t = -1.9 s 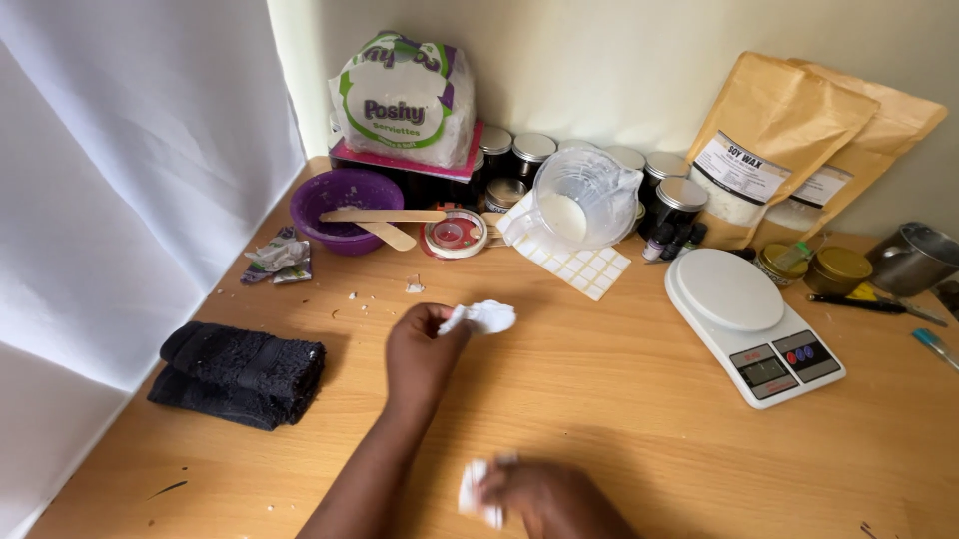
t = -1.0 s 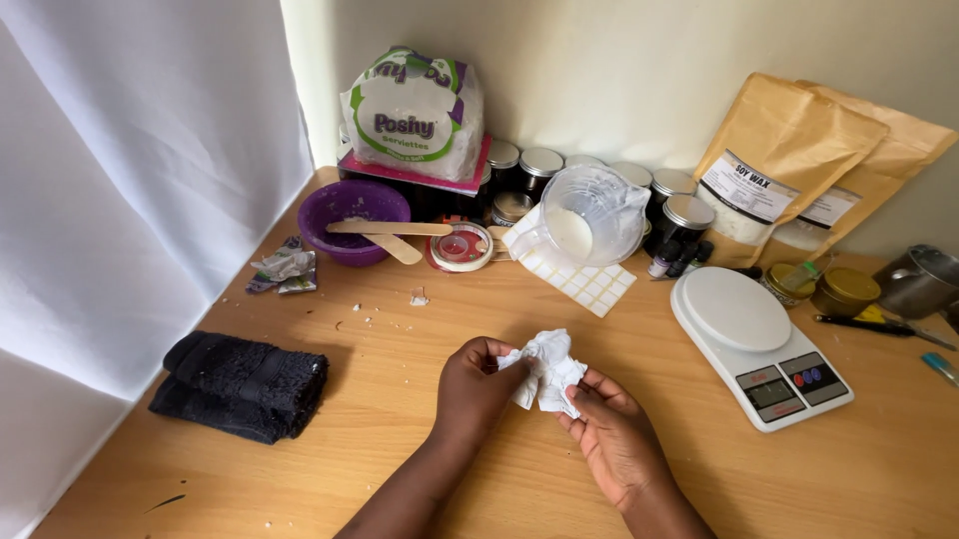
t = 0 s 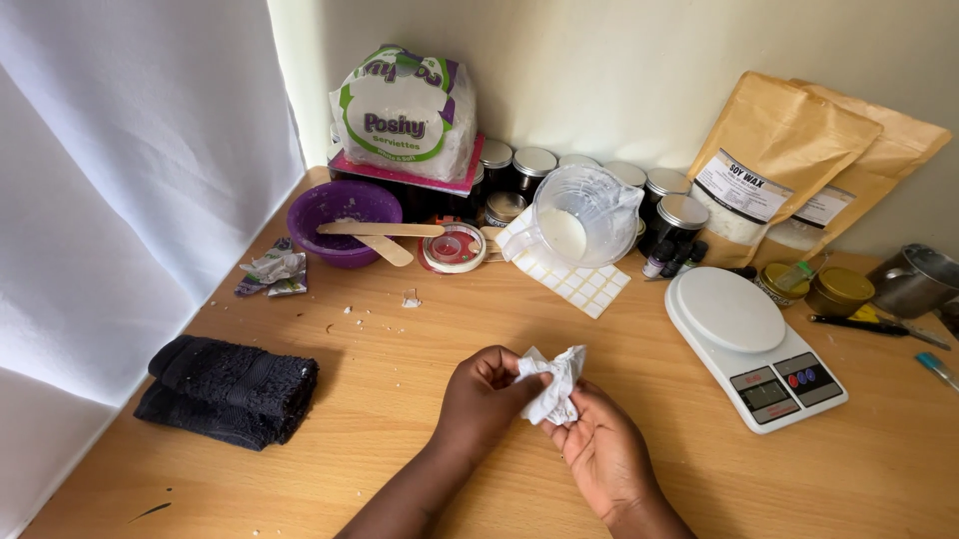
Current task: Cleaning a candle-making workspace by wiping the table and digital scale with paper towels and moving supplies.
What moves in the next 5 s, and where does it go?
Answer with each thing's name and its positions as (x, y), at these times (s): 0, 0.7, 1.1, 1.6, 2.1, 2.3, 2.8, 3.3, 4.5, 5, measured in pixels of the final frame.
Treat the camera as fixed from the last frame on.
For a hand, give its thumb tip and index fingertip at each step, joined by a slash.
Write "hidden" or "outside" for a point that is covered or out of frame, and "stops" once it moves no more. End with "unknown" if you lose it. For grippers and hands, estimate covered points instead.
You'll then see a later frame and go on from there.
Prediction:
crumpled white tissue: (551, 385) (550, 388) (548, 390) (552, 390) (552, 391) (556, 390) (565, 385) (586, 377) (396, 290) (327, 305)
folded black towel: (228, 391) (228, 391) (230, 393) (229, 393) (306, 370) (410, 340) (502, 298) (475, 303) stops
left hand: (545, 377)/(527, 379) (351, 345)/(329, 341) (225, 347)/(136, 387) (224, 353)/(202, 353) (309, 346)/(318, 322) (388, 299)/(385, 293) (478, 268)/(472, 276) (323, 291)/(310, 305) (279, 291)/(273, 268) (280, 286)/(275, 271)
right hand: (570, 391)/(553, 368) (564, 388)/(558, 368) (562, 386)/(559, 368) (566, 388)/(562, 371) (566, 389)/(563, 374) (570, 390)/(568, 372) (580, 384)/(577, 369) (592, 376)/(599, 354) (412, 305)/(410, 293) (343, 300)/(330, 300)

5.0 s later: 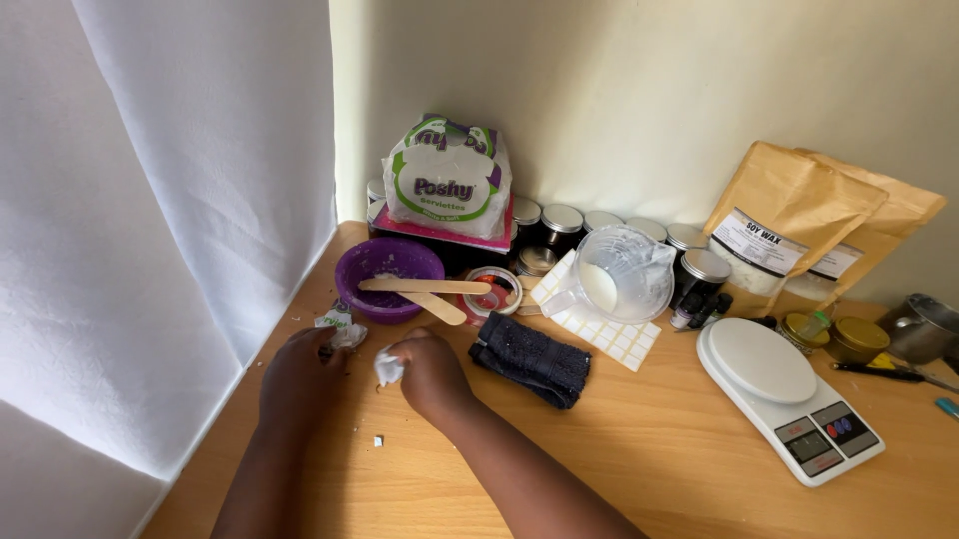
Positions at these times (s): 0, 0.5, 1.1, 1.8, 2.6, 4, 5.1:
crumpled white tissue: (388, 365) (351, 410) (450, 404) (358, 456) (414, 452) outside (319, 464)
crumpled printed wrapper: (340, 329) (342, 330) (349, 333) (353, 338) (351, 345) stops
left hand: (345, 348)/(335, 332) (347, 332)/(335, 334) (354, 339)/(341, 335) (350, 330)/(328, 328) (324, 321)/(310, 323) (265, 386)/(236, 448) (323, 498)/(305, 501)
right hand: (403, 360)/(390, 361) (350, 414)/(350, 416) (454, 405)/(451, 409) (358, 453)/(359, 452) (427, 461)/(414, 455) outside (377, 537)/(349, 531)

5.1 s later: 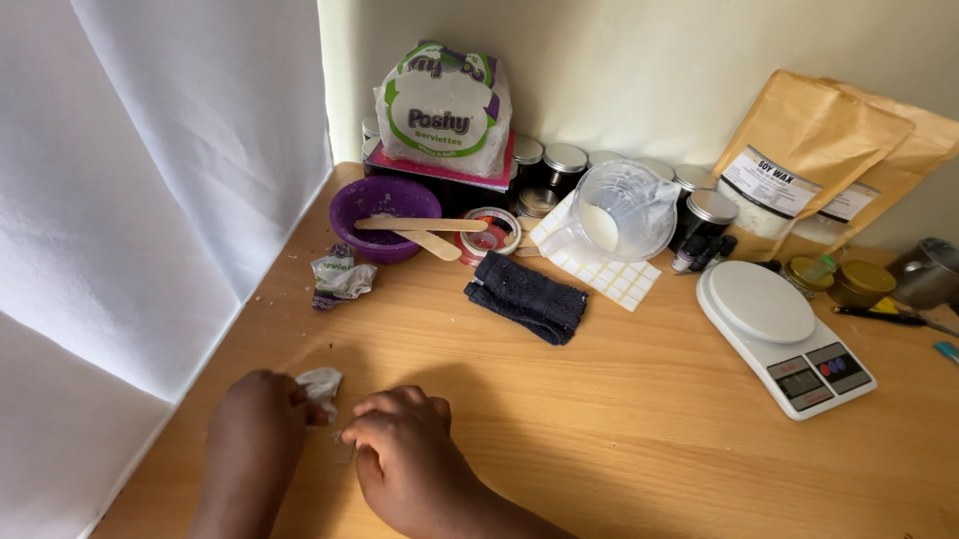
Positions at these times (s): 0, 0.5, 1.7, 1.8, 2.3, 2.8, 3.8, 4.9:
crumpled white tissue: (318, 389) (339, 313) (333, 321) (269, 356) (385, 406) (315, 332) (419, 312) (341, 259)
left hand: (322, 419)/(305, 422) (336, 325)/(320, 339) (341, 312)/(323, 348) (282, 343)/(267, 391) (383, 398)/(363, 413) (330, 326)/(307, 366) (416, 324)/(417, 321) (353, 274)/(333, 263)
right hand: (370, 450)/(344, 444) (407, 415)/(381, 410) (419, 412)/(395, 412) (421, 410)/(397, 410) (430, 404)/(402, 403) (441, 386)/(418, 382) (432, 390)/(409, 393) (436, 386)/(415, 390)

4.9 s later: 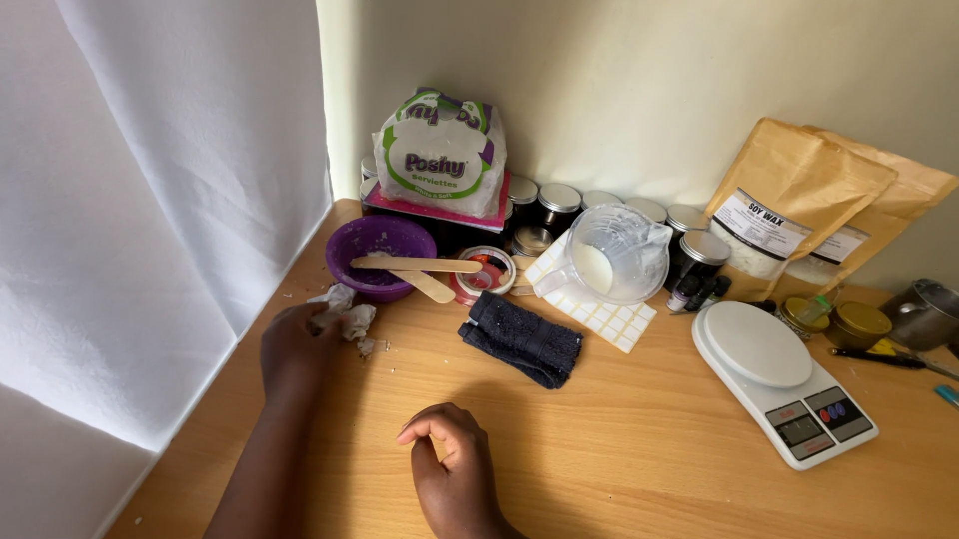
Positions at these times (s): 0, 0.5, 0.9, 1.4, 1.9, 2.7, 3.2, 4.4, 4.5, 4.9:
crumpled white tissue: (334, 304) (378, 322) (378, 334) (324, 296) (336, 312) (333, 304) stops
folded black towel: (520, 340) (520, 340) (520, 340) (520, 340) (520, 340) (503, 344) (311, 385) (290, 389) stops
left hand: (346, 318)/(327, 307) (374, 340)/(368, 344) (365, 360)/(363, 372) (330, 323)/(334, 327) (328, 307)/(333, 309) (475, 343)/(520, 388) (312, 379)/(320, 359) (429, 301)/(443, 331) stops
right hand: (425, 439)/(403, 445) (424, 441)/(402, 446) (424, 443)/(403, 450) (427, 441)/(405, 448) (449, 406)/(434, 386) (522, 326)/(540, 333) (390, 451)/(405, 416) (428, 128)/(430, 133) (430, 132)/(431, 139) (486, 48)/(481, 47)

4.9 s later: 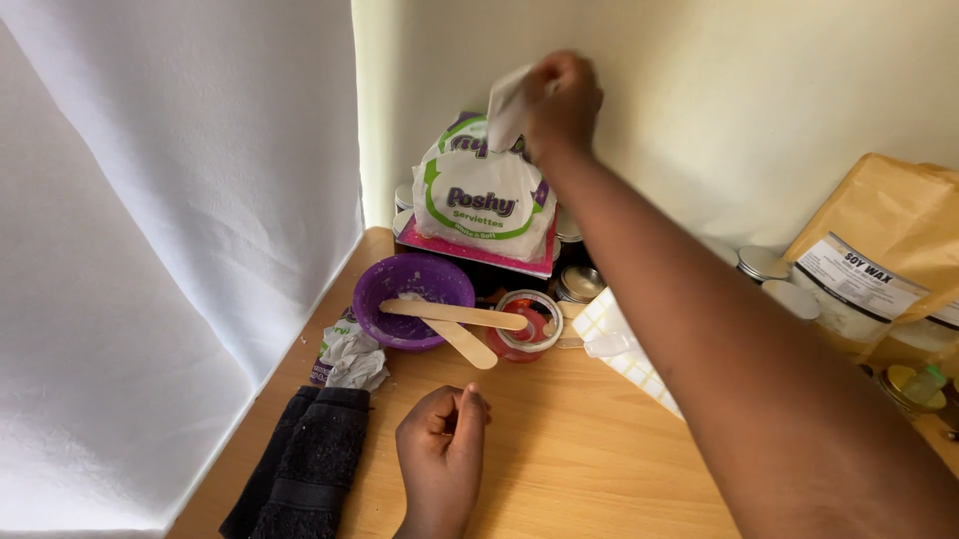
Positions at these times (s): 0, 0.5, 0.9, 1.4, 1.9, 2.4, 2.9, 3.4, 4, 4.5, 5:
white paper napkin: (509, 108) (726, 177) (636, 501) (624, 525) outside (662, 524) (516, 426) (456, 466) outside (635, 530) outside
white paper napkin: hidden hidden hidden hidden (476, 524) (266, 496) (325, 461) (313, 469) (314, 469) (314, 488) (304, 504)
left hand: (470, 388)/(488, 427) (451, 375)/(524, 367) (559, 474)/(575, 417) (621, 509)/(617, 467) (455, 499)/(462, 486) (254, 419)/(250, 421) (294, 404)/(314, 374) (271, 410)/(287, 388) (279, 414)/(297, 390) (292, 426)/(304, 420) (283, 439)/(302, 432)
right hand: (548, 75)/(541, 74) (902, 189)/(854, 135) (741, 478)/(730, 457) (706, 484)/(695, 481) outside (617, 533)/(642, 499) (479, 431)/(502, 381) (434, 502)/(408, 447) outside outside/(585, 486) outside

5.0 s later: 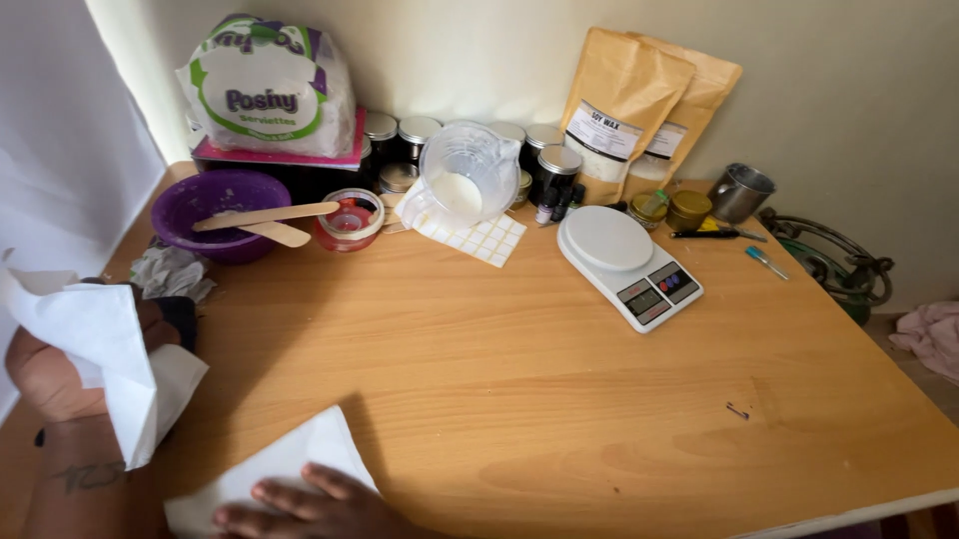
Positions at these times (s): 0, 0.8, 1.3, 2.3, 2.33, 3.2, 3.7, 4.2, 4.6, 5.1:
white paper napkin: (282, 487) (545, 308) (352, 408) (265, 398) (262, 398) (574, 335) (345, 310) (470, 311) (558, 311) (527, 437)
white paper napkin: (112, 359) (142, 355) (150, 356) (347, 236) (354, 253) (162, 374) (153, 391) (240, 357) (309, 338) (341, 318)
left hand: (66, 303)/(90, 297) (97, 301)/(111, 302) (100, 298)/(119, 282) (337, 143)/(341, 154) (337, 136)/(344, 148) (123, 319)/(145, 287) (136, 325)/(164, 298) (184, 315)/(212, 301) (286, 312)/(289, 313) (320, 309)/(238, 257)
right hand: outside/(217, 527) (522, 315)/(510, 283) (343, 439)/(306, 397) unknown

